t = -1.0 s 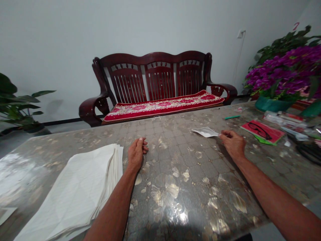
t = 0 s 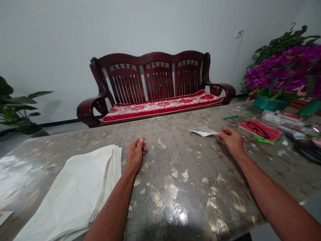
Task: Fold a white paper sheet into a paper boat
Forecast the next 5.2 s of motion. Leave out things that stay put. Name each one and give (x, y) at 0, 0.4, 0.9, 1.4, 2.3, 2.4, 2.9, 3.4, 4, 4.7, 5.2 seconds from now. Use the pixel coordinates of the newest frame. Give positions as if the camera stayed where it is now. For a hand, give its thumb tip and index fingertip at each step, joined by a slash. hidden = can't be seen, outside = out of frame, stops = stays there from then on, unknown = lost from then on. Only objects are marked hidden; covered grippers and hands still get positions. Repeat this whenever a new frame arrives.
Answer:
white paper boat: (204, 131) (204, 128) (215, 126) (210, 126) (210, 128) (210, 127) (209, 126) (211, 127) (197, 129) (170, 137) (170, 137)
left hand: (143, 139)/(145, 141) (144, 139)/(146, 142) (145, 139)/(145, 141) (145, 139)/(145, 141) (146, 141)/(145, 140) (146, 141)/(146, 140) (146, 140)/(145, 140) (146, 141)/(146, 140) (153, 142)/(152, 142) (163, 138)/(164, 139) (164, 136)/(162, 143)
right hand: (219, 133)/(220, 130) (217, 134)/(217, 132) (224, 131)/(224, 130) (223, 131)/(223, 129) (220, 132)/(221, 130) (222, 131)/(221, 129) (220, 133)/(218, 130) (218, 133)/(216, 130) (210, 132)/(211, 130) (186, 148)/(180, 148) (184, 151)/(178, 152)

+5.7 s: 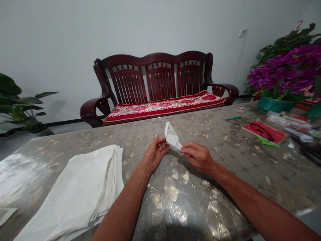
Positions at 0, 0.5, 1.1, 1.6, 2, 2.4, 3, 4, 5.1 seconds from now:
white paper boat: (172, 137) (169, 143) (169, 146) (167, 151) (167, 151) (169, 152) (169, 150) (169, 150) (172, 150)
left hand: (160, 134)/(166, 139) (170, 144)/(168, 140) (172, 146)/(170, 142) (173, 148)/(172, 143) (174, 147)/(171, 143) (174, 148)/(172, 143) (174, 148)/(173, 142) stops
right hand: (185, 152)/(179, 153) (178, 165)/(172, 163) (172, 141)/(172, 145) (174, 142)/(175, 145) (173, 146)/(174, 146) (173, 147)/(173, 147) (174, 146)/(174, 146) (174, 145)/(175, 147) (174, 145)/(173, 144)

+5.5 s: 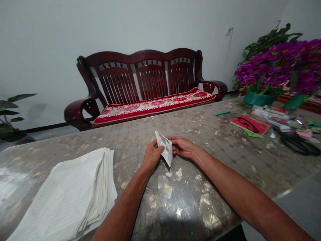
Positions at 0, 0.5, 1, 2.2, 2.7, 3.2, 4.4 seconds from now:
white paper boat: (165, 148) (165, 146) (166, 146) (165, 144) (162, 143) (166, 139) (163, 144)
left hand: (165, 147)/(165, 142) (163, 142)/(159, 140) (166, 144)/(164, 145) (164, 145)/(163, 150) (160, 145)/(159, 149) (163, 145)/(164, 147) (158, 141)/(159, 139)
right hand: (166, 143)/(165, 142) (166, 143)/(165, 141) (166, 141)/(165, 140) (166, 143)/(166, 140) (165, 140)/(166, 140) (168, 144)/(165, 142) (170, 138)/(168, 135)

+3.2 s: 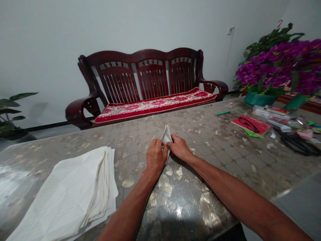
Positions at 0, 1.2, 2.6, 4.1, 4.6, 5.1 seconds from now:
white paper boat: (167, 139) (163, 144) (167, 138) (181, 129) (211, 122) (210, 124)
left hand: (164, 144)/(164, 147) (158, 140)/(160, 138) (151, 142)/(152, 137) stops
right hand: (168, 144)/(166, 141) (170, 137)/(169, 134) (174, 143)/(173, 140) (193, 133)/(191, 133) (219, 127)/(217, 126) (217, 130)/(218, 126)

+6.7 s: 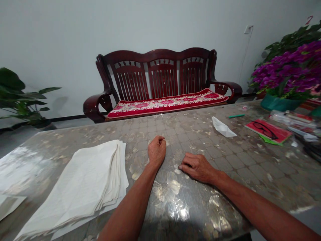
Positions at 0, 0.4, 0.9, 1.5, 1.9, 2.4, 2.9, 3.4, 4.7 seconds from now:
creased white paper sheet: (85, 177) (85, 177) (85, 177) (85, 177) (85, 177) (85, 177) (84, 174) (84, 175) (132, 157)
left hand: (163, 140)/(165, 139) (167, 156)/(169, 158) (92, 207)/(94, 194) (89, 208)/(90, 200) (91, 207)/(93, 202) (89, 204)/(93, 200) (94, 199)/(96, 196) (88, 197)/(88, 200) (130, 183)/(129, 168)
right hand: (180, 165)/(186, 168) (180, 165)/(184, 167) (181, 164)/(184, 167) (181, 164)/(184, 167) (181, 164)/(184, 167) (181, 164)/(185, 167) (181, 164)/(184, 167) (181, 164)/(184, 167) (152, 168)/(148, 170)

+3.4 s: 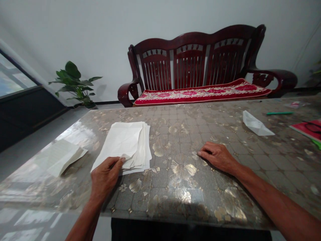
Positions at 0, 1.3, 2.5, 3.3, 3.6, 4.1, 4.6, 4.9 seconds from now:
creased white paper sheet: (121, 143) (155, 137) (178, 145) (186, 131) stops
stack of white paper: (126, 147) (126, 147) (126, 147) (126, 147) (126, 147) (126, 147) (126, 147) (108, 148)
left hand: (124, 158)/(123, 161) (153, 156)/(153, 144) (168, 157)/(172, 147) (175, 145)/(177, 145) (169, 145)/(169, 142) (168, 139)/(170, 138) (164, 139)/(163, 131) (155, 139)/(152, 134)
right hand: (199, 151)/(202, 156) (172, 149)/(168, 150) (193, 147)/(190, 153) (210, 139)/(210, 142) (206, 147)/(203, 141) (204, 138)/(202, 137) (209, 135)/(207, 134) (209, 136)/(206, 134)

